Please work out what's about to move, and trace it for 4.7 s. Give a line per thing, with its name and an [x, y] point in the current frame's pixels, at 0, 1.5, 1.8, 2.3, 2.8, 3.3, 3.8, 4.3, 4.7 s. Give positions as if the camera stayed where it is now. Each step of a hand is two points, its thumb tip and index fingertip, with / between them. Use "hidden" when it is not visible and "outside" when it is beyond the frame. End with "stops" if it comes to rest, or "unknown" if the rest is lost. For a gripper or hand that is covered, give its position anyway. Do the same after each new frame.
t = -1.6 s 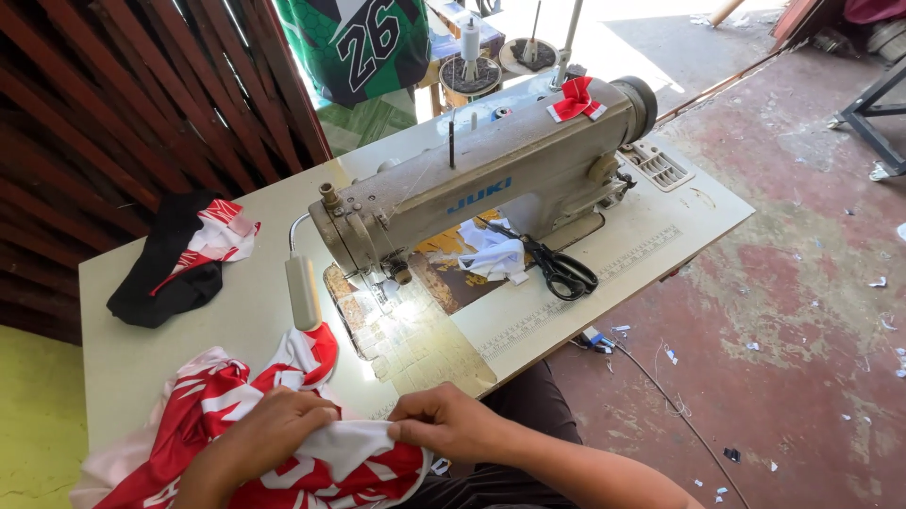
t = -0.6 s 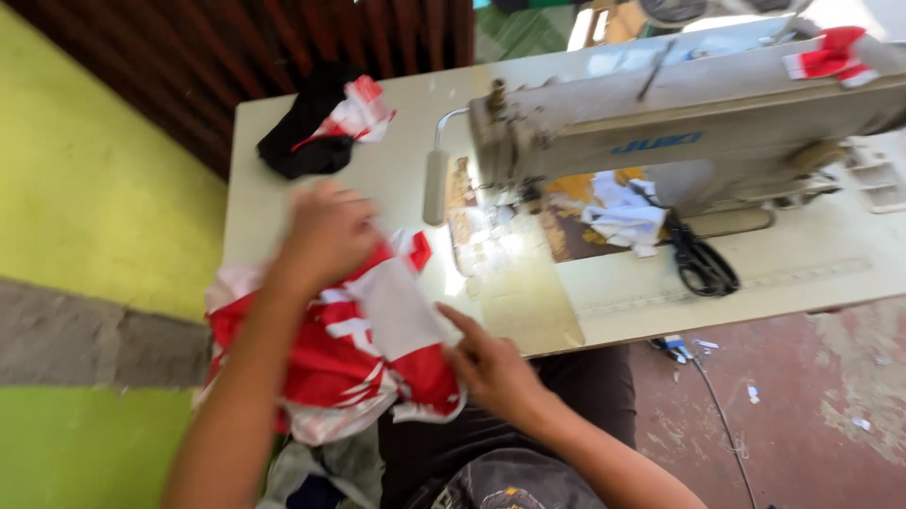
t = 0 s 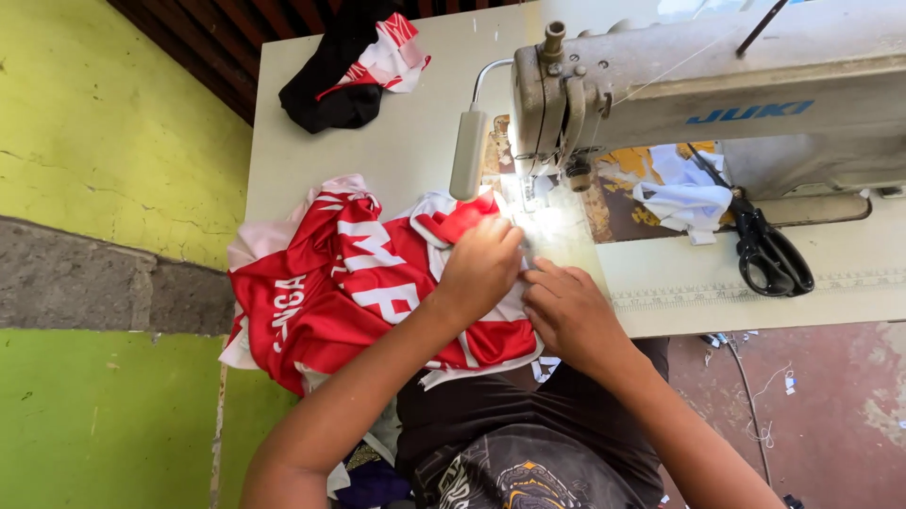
red and white jersey: [371, 290] [375, 272] stops
left hand: [517, 251]/[515, 246] [528, 219]/[522, 183] [528, 218]/[517, 182] stops
right hand: [522, 309]/[523, 297] [538, 274]/[538, 229] [541, 273]/[541, 232] [540, 264]/[545, 226] [538, 266]/[542, 227] [528, 266]/[540, 181] [529, 266]/[544, 187] [534, 264]/[548, 188] [540, 258]/[566, 196]

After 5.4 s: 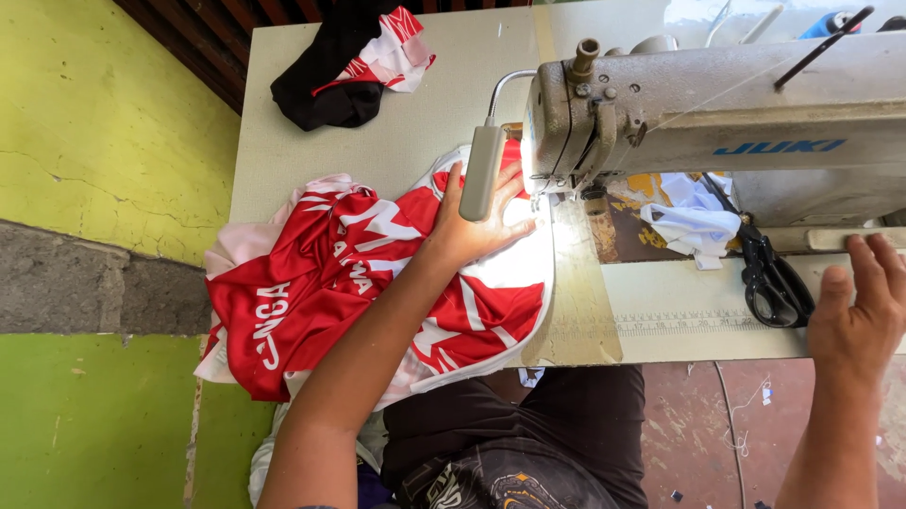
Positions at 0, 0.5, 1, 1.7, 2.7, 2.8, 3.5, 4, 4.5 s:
left hand: [535, 220]/[522, 179] [533, 221]/[522, 180] [534, 222]/[524, 181] [540, 272]/[535, 236] [534, 269]/[532, 240] [532, 262]/[531, 233] [524, 228]/[526, 194] [520, 208]/[525, 173] [535, 218]/[526, 179]
right hand: [834, 271]/[852, 239] [844, 256]/[830, 245] [859, 246]/outside [555, 320]/[547, 316] [556, 307]/[548, 307] [556, 300]/[549, 298] [551, 259]/[549, 259] [551, 239]/[547, 241] [581, 253]/[571, 244]

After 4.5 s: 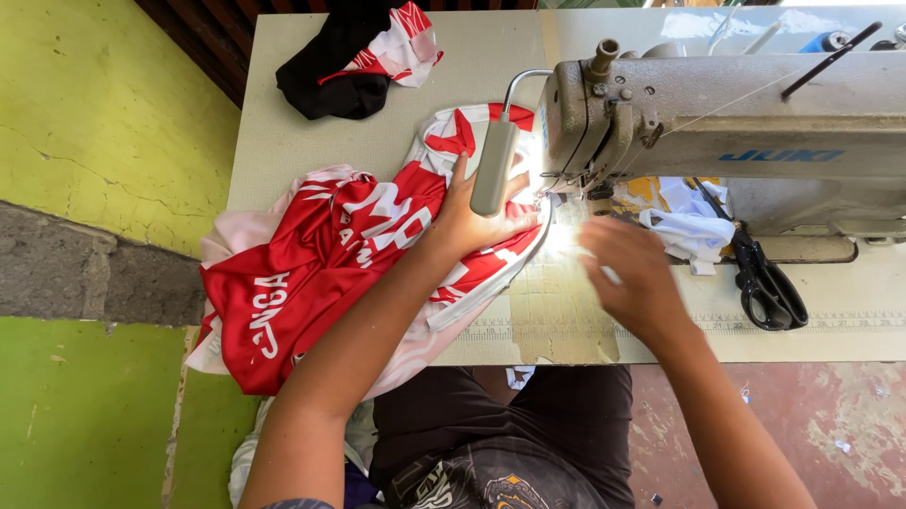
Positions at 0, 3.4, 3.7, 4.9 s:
red and white jersey: [362, 254] [353, 286] stops
black tailor scissors: [752, 260] [752, 260] [752, 260] [590, 353]
left hand: [535, 217]/[527, 179] [498, 339]/[488, 259] [503, 270]/[484, 278] [508, 268]/[479, 264]

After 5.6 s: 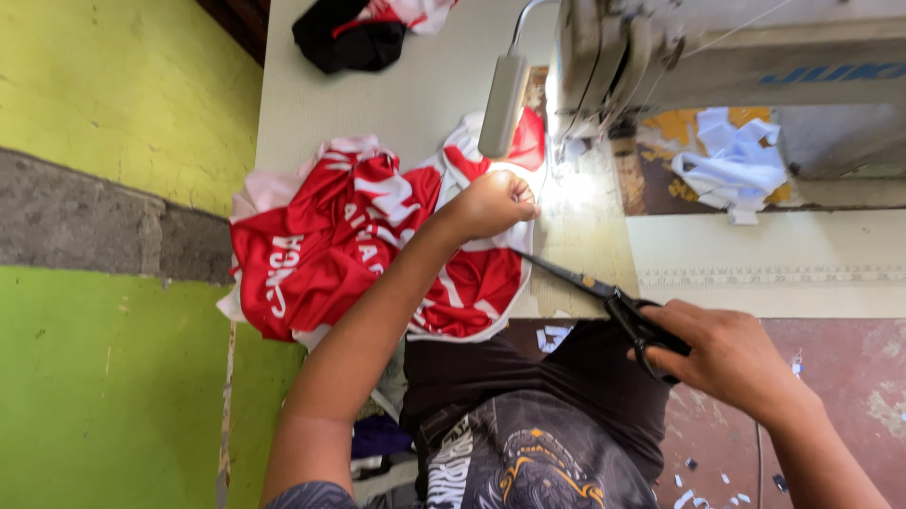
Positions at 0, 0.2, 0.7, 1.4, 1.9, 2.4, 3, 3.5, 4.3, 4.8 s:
red and white jersey: [379, 238] [377, 243] [378, 241] [377, 241] [375, 241] [364, 241] [363, 253] stops
black tailor scissors: [620, 304] [621, 301] [629, 273] [626, 221] [627, 228] [648, 289] [594, 282] [592, 281] [564, 276] [561, 269]
left hand: [536, 207]/[515, 212] [526, 163]/[528, 171] [531, 154]/[525, 161] [530, 157]/[514, 154] [532, 145]/[531, 148] [455, 183]/[465, 184] [456, 241]/[460, 227] [452, 236]/[448, 242] [442, 233]/[449, 222] [431, 223]/[441, 230]
right hand: [644, 354]/[642, 314] [640, 357]/[647, 317] [650, 331]/[657, 288] [648, 270]/[662, 245] [646, 278]/[659, 242] [659, 343]/[663, 333] [632, 335]/[634, 299] [631, 339]/[634, 296] [600, 331]/[606, 288] [594, 325]/[599, 279]

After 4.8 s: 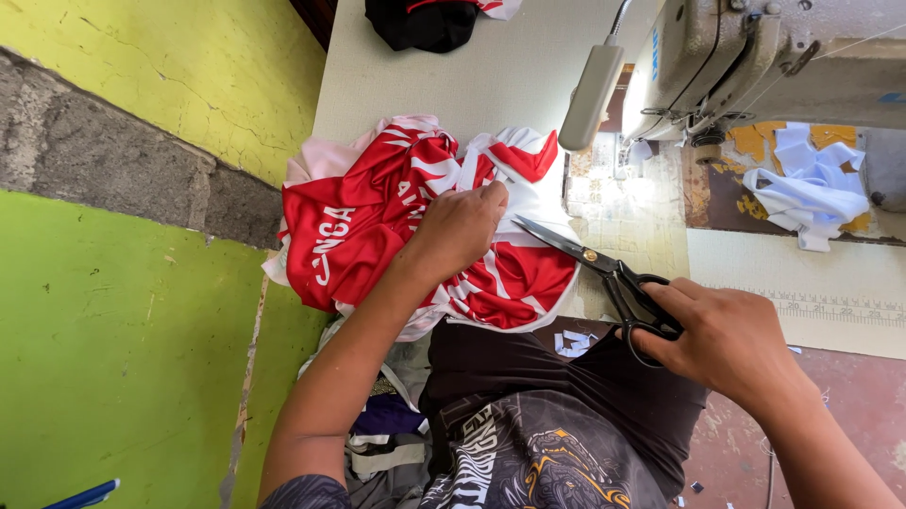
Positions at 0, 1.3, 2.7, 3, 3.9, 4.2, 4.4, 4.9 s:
red and white jersey: [408, 229] [428, 224] [431, 225] [429, 228] [430, 235] [434, 230] [454, 213] [437, 206]
black tailor scissors: [616, 270] [668, 325] [707, 315] [781, 330] [764, 299] [895, 253] [881, 216] [876, 219]
left hand: [481, 209]/[491, 217] [524, 240]/[531, 240] [559, 254]/[585, 229] [606, 219]/[624, 179] [398, 144]/[381, 136] [424, 237]/[388, 200] [424, 193]/[421, 157] [544, 194]/[528, 198]
right hand: [637, 332]/[648, 285] [686, 380]/[679, 362] [735, 375]/[713, 350] [801, 394]/[790, 367] [783, 359]/[795, 335] [890, 324]/[894, 291] [885, 282]/outside [882, 275]/outside

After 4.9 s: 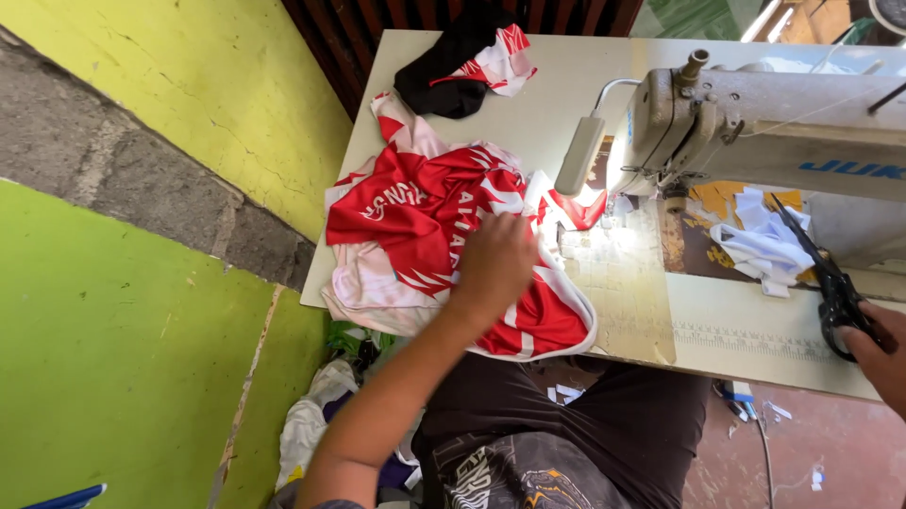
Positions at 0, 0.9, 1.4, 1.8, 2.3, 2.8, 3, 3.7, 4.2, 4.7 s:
red and white jersey: [446, 240] [445, 244] [454, 270] [455, 265] [456, 223] [443, 222] [445, 218] [436, 215] stops
left hand: [538, 236]/[525, 240] [521, 342]/[524, 322] [382, 235]/[401, 207] [477, 234]/[476, 206] [469, 153]/[476, 95] [485, 239]/[489, 209] [483, 242]/[486, 210] [611, 365]/[619, 347] [618, 379]/[629, 380] [605, 361]/[615, 357]
right hand: [841, 327]/[861, 300] [559, 327]/[574, 308] [627, 415]/[625, 377] [615, 385]/[610, 381] [555, 346]/[553, 326] [561, 405]/[562, 379] [553, 423]/[549, 404] [716, 351]/[708, 345] [719, 301]/[717, 296] [714, 298]/[715, 298]

